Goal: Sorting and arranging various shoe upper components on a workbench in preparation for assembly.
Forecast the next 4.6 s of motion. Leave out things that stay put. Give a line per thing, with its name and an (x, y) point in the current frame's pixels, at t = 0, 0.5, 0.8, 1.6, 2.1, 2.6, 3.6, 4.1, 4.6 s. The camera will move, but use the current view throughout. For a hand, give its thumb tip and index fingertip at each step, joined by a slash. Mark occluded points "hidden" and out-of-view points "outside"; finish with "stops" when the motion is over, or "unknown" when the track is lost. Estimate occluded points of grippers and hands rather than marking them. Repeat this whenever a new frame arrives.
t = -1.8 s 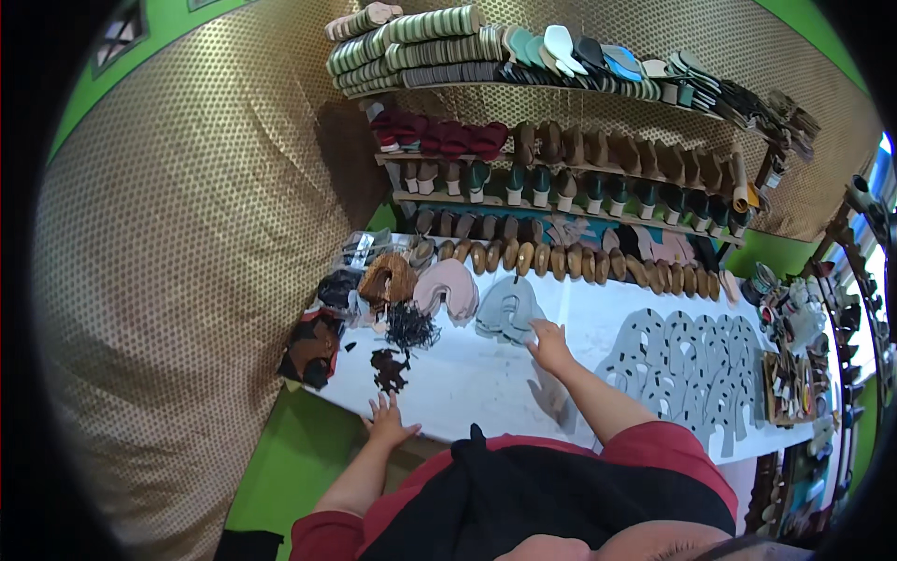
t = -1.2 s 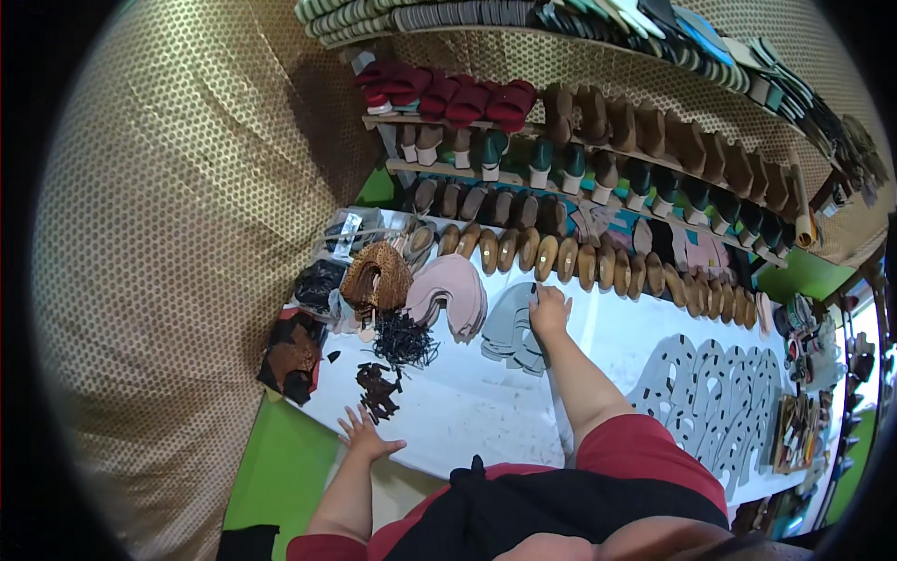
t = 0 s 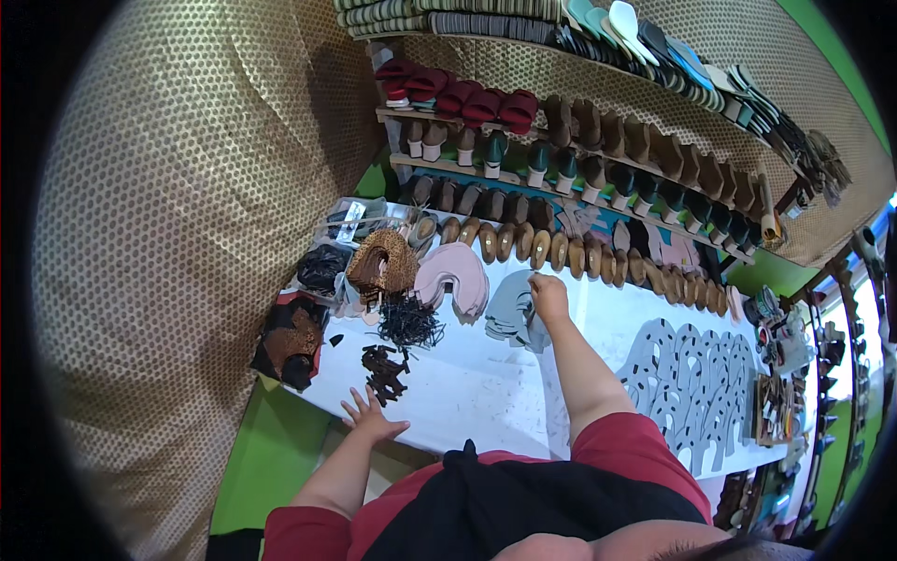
gray U-shaped shoe upper: (519, 295) (523, 294) (521, 293) (502, 382) (453, 390) stops
small black strip: hidden hidden hidden hidden (413, 362) (415, 367) (456, 382) stops
right hand: (534, 288)/(532, 282) (534, 289)/(543, 271) (533, 289)/(537, 275) (502, 367)/(496, 360) (417, 372)/(413, 361) (424, 368)/(422, 365) (454, 385)/(460, 382) (464, 382)/(462, 381) (463, 387)/(459, 384)

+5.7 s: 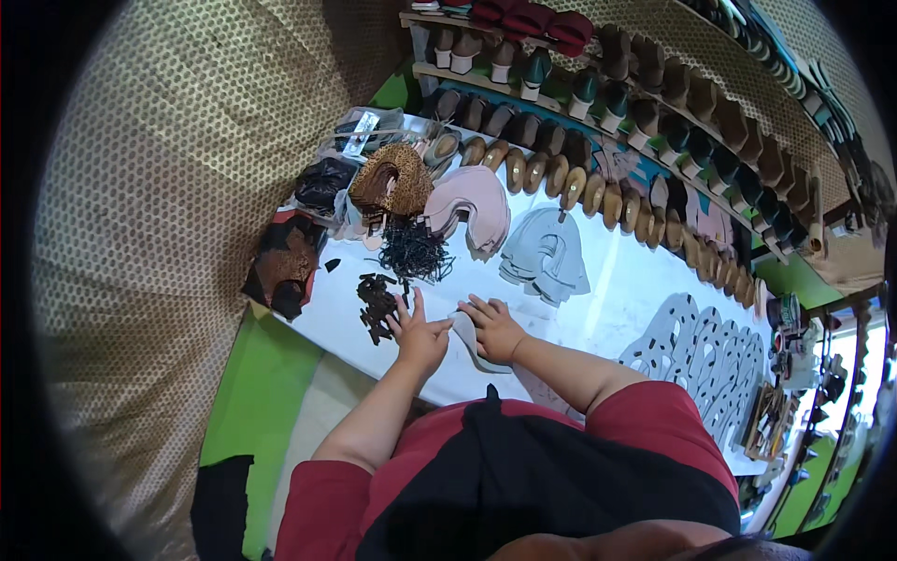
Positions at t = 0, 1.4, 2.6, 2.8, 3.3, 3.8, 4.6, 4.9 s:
left hand: (449, 332)/(452, 325) (455, 333)/(453, 327) (448, 329)/(447, 332) (445, 331)/(444, 334) (438, 334)/(434, 323) (460, 354)/(456, 319) (377, 340)/(350, 302) (379, 341)/(353, 302)
right hand: (476, 342)/(469, 327) (481, 336)/(460, 326) (479, 334)/(469, 315) (480, 334)/(470, 316) (480, 330)/(470, 312) (476, 324)/(476, 300) (416, 307)/(414, 296) (433, 312)/(432, 306)

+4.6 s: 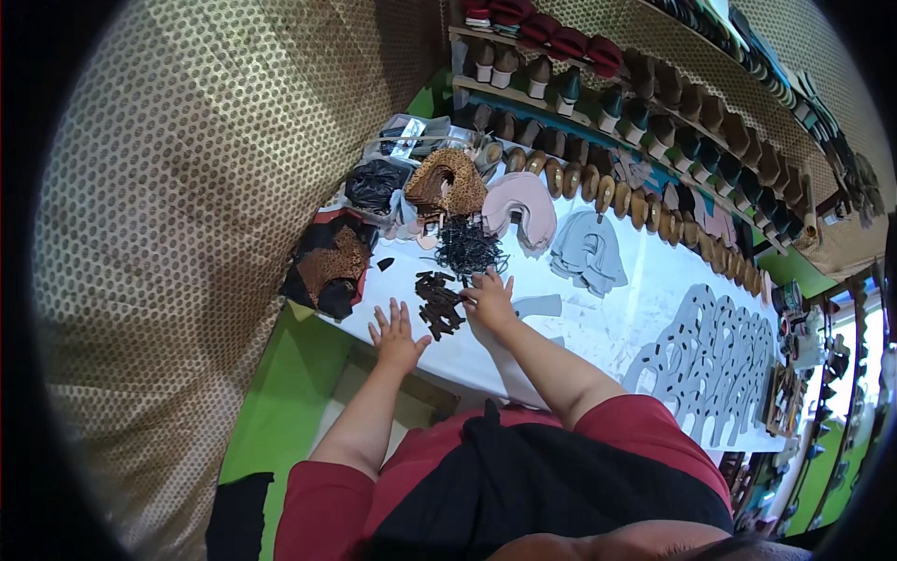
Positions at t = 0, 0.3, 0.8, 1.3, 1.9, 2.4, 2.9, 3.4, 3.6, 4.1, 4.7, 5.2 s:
small black strip: (461, 297) (474, 306) (511, 325) (516, 341) stops
right hand: (467, 305)/(465, 295) (487, 308)/(485, 303) (520, 330)/(514, 321) (519, 354)/(518, 336) (516, 363)/(513, 340) (514, 363)/(514, 340) (514, 364)/(514, 342) (517, 364)/(520, 341) (517, 363)/(520, 341) (522, 357)/(533, 329) (520, 358)/(530, 332) unknown

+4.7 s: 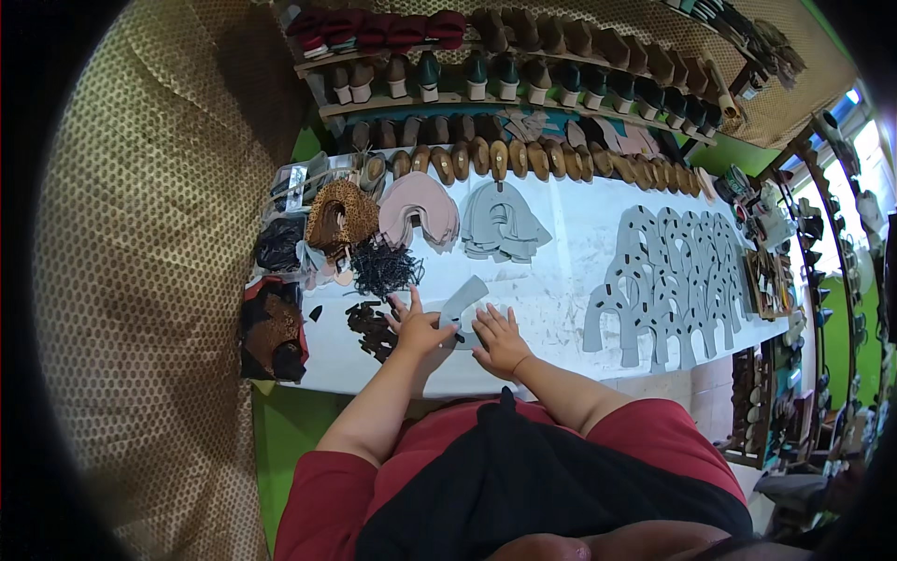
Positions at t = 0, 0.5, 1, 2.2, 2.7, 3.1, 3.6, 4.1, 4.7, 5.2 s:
left hand: (458, 329)/(444, 321) (447, 320)/(434, 308) (449, 314)/(431, 291) (383, 354)/(338, 329) (388, 391)/(347, 342) (386, 392)/(346, 342) unknown

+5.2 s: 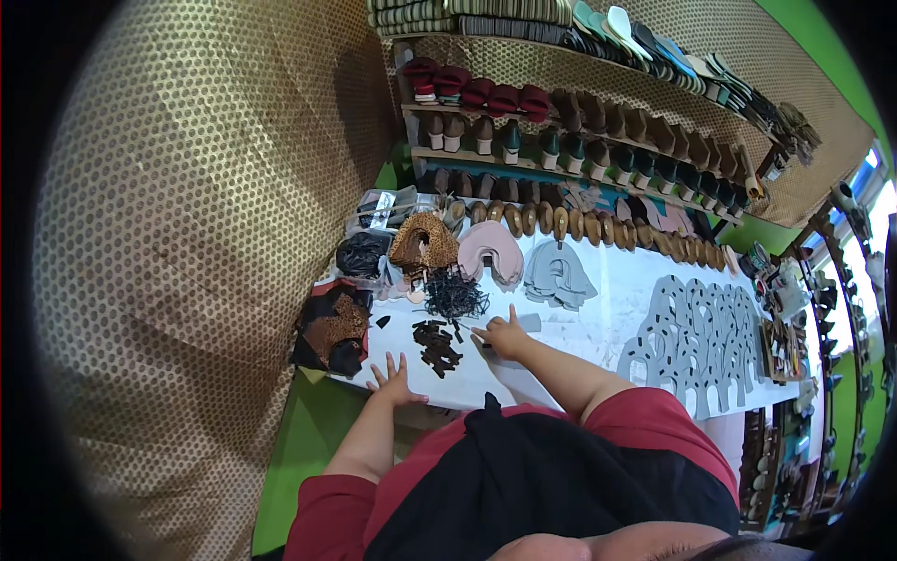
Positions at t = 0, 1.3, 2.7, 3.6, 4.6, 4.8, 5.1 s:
gray U-shaped shoe upper: (493, 338) (654, 338) (639, 289) (641, 280) stops
gray U-shaped shoe upper: (556, 259) (556, 259) (556, 259) (549, 257) (509, 348) (498, 338) (498, 338)
right hand: (490, 343)/(478, 333) (663, 314)/(657, 310) (619, 277)/(631, 259) (555, 261)/(553, 251) (498, 340)/(494, 338) (470, 329)/(462, 324) (446, 330)/(443, 326)

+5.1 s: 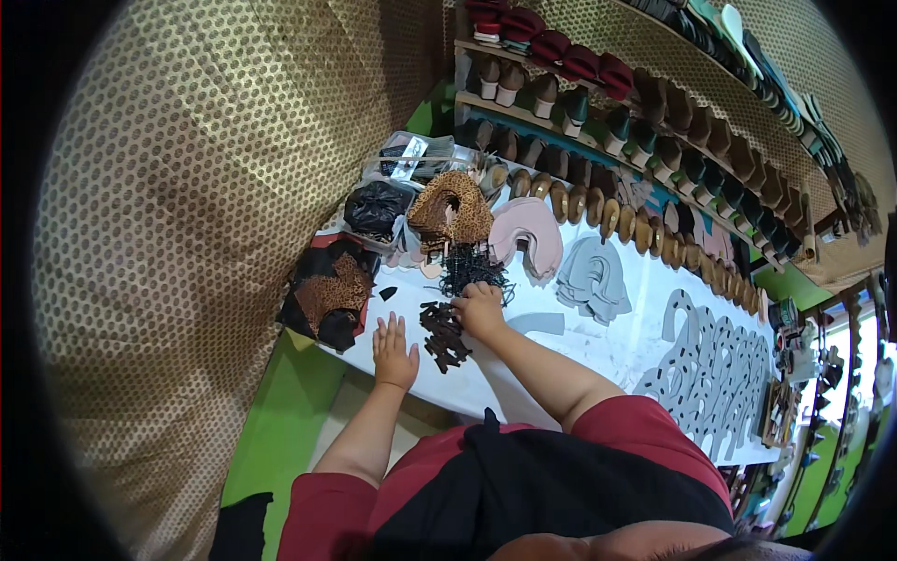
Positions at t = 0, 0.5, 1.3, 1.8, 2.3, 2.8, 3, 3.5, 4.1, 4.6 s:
small black strip: hidden (477, 309) (520, 323) (521, 322) (518, 322) (519, 326) (519, 326) (519, 326) (516, 331) (513, 335)
right hand: (459, 313)/(457, 307) (487, 311)/(486, 304) (520, 338)/(518, 334) (521, 338)/(519, 334) (520, 338)/(516, 335) (523, 352)/(516, 333) (523, 352)/(515, 334) (523, 349)/(514, 337) (524, 349)/(516, 334) (515, 340)/(514, 333)

